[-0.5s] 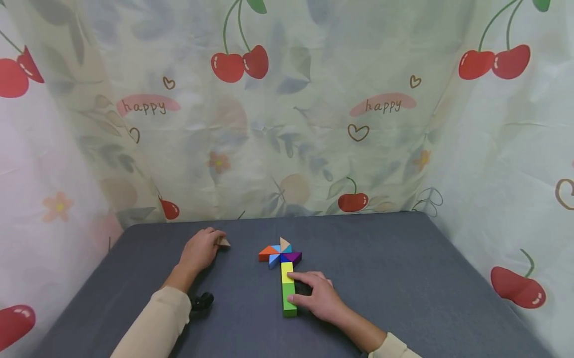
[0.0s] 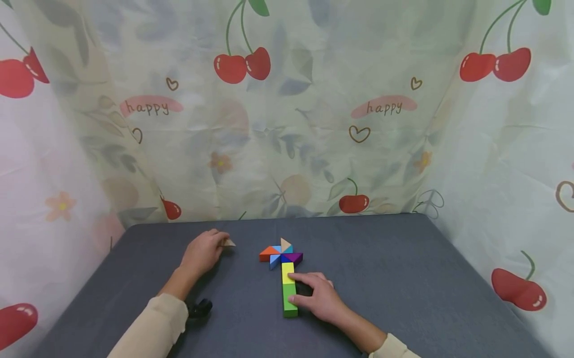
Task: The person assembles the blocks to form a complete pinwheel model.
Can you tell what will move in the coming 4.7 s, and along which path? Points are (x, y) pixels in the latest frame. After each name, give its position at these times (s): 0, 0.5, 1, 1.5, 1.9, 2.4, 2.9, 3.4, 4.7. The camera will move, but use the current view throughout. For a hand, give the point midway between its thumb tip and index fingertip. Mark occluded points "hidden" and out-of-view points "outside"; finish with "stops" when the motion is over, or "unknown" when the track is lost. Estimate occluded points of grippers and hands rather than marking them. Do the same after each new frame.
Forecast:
natural wood triangular block: (229, 243) (235, 244) (243, 245) (247, 253) (258, 263) (267, 270) (271, 272) (273, 271) (276, 268)
left hand: (230, 239) (236, 242) (244, 244) (250, 253) (261, 262) (268, 271) (271, 272) stops

